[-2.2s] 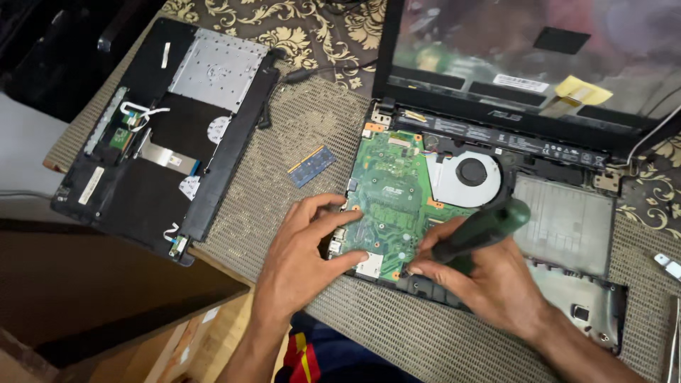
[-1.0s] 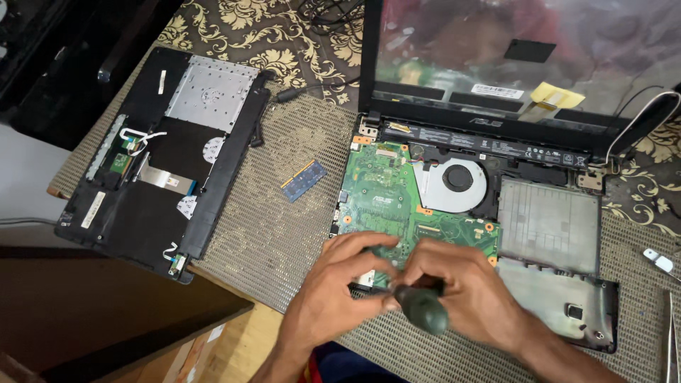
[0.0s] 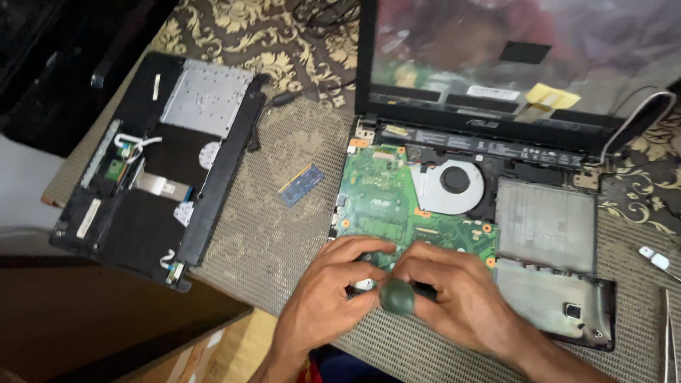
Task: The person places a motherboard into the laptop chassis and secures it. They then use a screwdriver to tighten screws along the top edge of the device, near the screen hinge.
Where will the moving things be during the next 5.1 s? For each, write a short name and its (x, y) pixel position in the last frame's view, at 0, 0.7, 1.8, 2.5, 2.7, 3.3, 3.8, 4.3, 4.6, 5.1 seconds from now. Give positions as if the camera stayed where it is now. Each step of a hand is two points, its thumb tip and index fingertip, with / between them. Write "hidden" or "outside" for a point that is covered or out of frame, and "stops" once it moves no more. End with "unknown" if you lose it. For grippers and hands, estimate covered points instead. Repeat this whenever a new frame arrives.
green-handled screwdriver: (396, 296) outside stops
left hand: (389, 289)/(387, 284) (324, 230)/(326, 216) (322, 236)/(327, 222) (415, 244)/(421, 230) (389, 241)/(392, 225) (335, 234)/(338, 223) (332, 235)/(337, 224) stops
right hand: (387, 286)/(395, 293) (672, 284)/(680, 292) (568, 242)/(560, 229) (496, 228)/(487, 223) (497, 227)/(488, 220) (489, 231)/(488, 225) (502, 234)/(484, 228) (491, 226)/(487, 229) (498, 222)/(483, 225) (497, 232)/(484, 224)

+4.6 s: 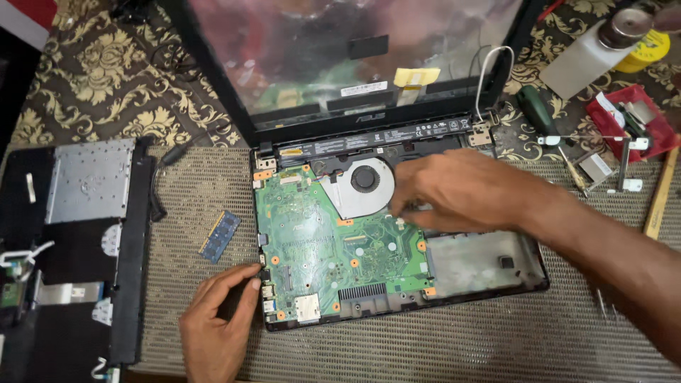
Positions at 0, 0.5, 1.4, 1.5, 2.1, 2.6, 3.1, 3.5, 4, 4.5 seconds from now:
right hand: (404, 214)/(395, 219) (407, 223)/(395, 219) (395, 215)/(398, 219) (395, 218)/(397, 218) (400, 216)/(412, 212) (405, 208)/(413, 210) (406, 227)/(403, 216) (404, 229)/(401, 225) (408, 221)/(398, 212) (400, 216)/(402, 206)

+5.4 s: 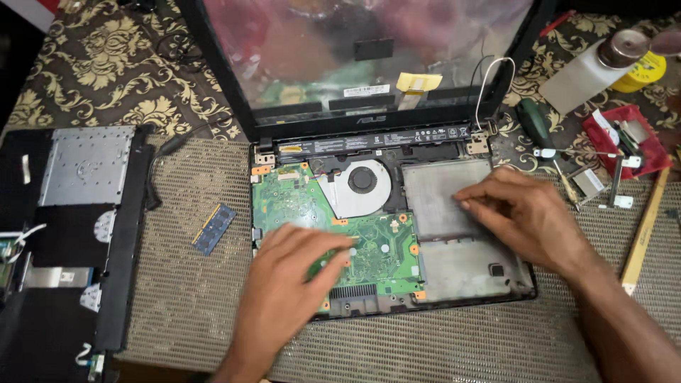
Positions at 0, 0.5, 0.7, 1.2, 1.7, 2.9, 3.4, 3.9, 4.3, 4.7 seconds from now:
thin white and black antenna wires: (491, 68) (491, 68) (491, 68) (491, 68) (491, 68) (491, 68) (558, 109) (521, 69) (501, 79) (545, 119)
left hand: (348, 260)/(352, 244) (401, 224)/(392, 221) (405, 224)/(400, 216) (405, 237)/(400, 223) (399, 226)/(397, 228) (236, 230)/(238, 219) (223, 243)/(222, 231) (241, 234)/(237, 221) stops
right hand: (466, 208)/(458, 196) (473, 212)/(463, 200) (472, 211)/(463, 199) (468, 210)/(460, 200) (469, 209)/(460, 200) (479, 137)/(478, 109) (508, 136)/(502, 132) (492, 124)/(489, 119) (492, 136)/(481, 132) (486, 143)/(488, 134)

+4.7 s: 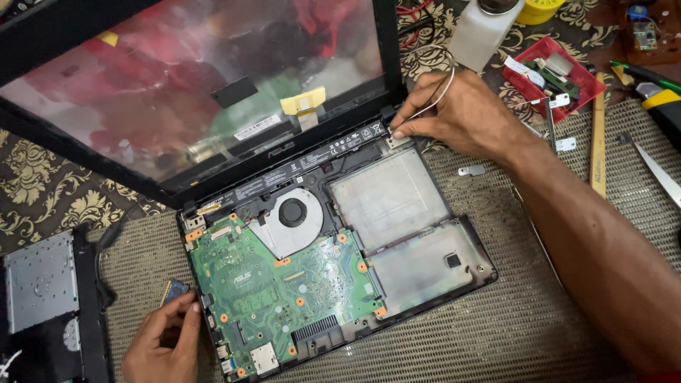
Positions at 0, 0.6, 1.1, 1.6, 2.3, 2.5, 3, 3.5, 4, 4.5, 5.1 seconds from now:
thin white and black antenna wires: (441, 95) (421, 110) (449, 94) (448, 74) (442, 86) (444, 86) (414, 90) (422, 96) (437, 107) (444, 102) (443, 104)
left hand: (193, 305)/(189, 293) (192, 305)/(188, 294) (303, 240)/(307, 227) (379, 149)/(377, 146) (392, 151)/(383, 143) (396, 147)/(383, 147) (382, 145)/(379, 143) (379, 141)/(377, 133) (377, 141)/(376, 134) (376, 142)/(378, 133) (387, 146)/(380, 144)
right hand: (395, 137)/(395, 126) (382, 145)/(397, 143) (401, 149)/(395, 148) (400, 146)/(398, 136) (391, 132)/(390, 124) (398, 143)/(399, 130) (401, 140)/(400, 134) (390, 146)/(392, 135) (394, 154)/(394, 144) (400, 153)/(402, 147) (403, 154)/(405, 149)

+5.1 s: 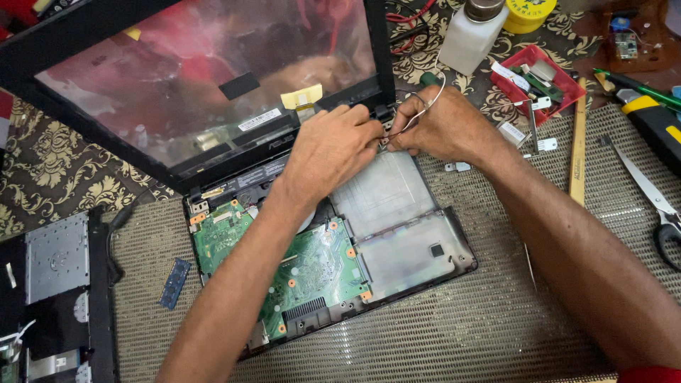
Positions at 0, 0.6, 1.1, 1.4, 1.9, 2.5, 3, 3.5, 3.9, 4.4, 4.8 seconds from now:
thin white and black antenna wires: (431, 102) (431, 107) (411, 98) (408, 104) (403, 98) (399, 96) (395, 100) (398, 105) (402, 104) (393, 104) (380, 109)
left hand: (379, 140)/(373, 139) (374, 138)/(375, 143) (357, 144)/(365, 134) (352, 142)/(354, 121) (365, 139)/(362, 136) (355, 134)/(363, 121) (364, 130)/(365, 121) (363, 127)/(366, 115) (371, 136)/(365, 120) (349, 124)/(362, 124) (354, 165)/(354, 140)
right hand: (393, 148)/(395, 143) (389, 144)/(396, 141) (386, 149)/(388, 137) (384, 149)/(379, 132) (378, 154)/(369, 132) (381, 129)/(382, 123) (377, 138)/(380, 134) (387, 138)/(400, 147) (377, 129)/(383, 125) (362, 142)/(361, 138) (362, 155)/(359, 149)

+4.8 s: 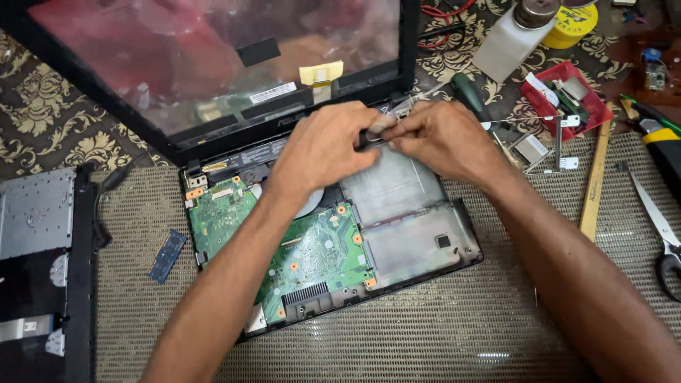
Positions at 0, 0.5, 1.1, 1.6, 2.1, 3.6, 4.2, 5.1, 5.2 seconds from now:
thin white and black antenna wires: (415, 102) (397, 105) (402, 97) (420, 94) (409, 91) (423, 81) (404, 122) (403, 113) (402, 113)
metal tweezers: (536, 297) (536, 297) (536, 297) (536, 297) (536, 297) (536, 297) (529, 261) (441, 87) (439, 86)
left hand: (378, 156)/(381, 131) (373, 135)/(372, 132) (382, 132)/(377, 130) (393, 134)/(375, 135) (387, 127)/(368, 135) (387, 144)/(378, 144) (384, 143)/(386, 134) (389, 139)/(378, 139) (389, 138)/(378, 138)
right hand: (388, 147)/(385, 141) (408, 130)/(403, 122) (404, 130)/(404, 128) (413, 126)/(405, 124) (407, 125)/(404, 117) (413, 147)/(423, 141) (564, 268)/(542, 254) (412, 100)/(415, 92) (411, 101)/(413, 93)

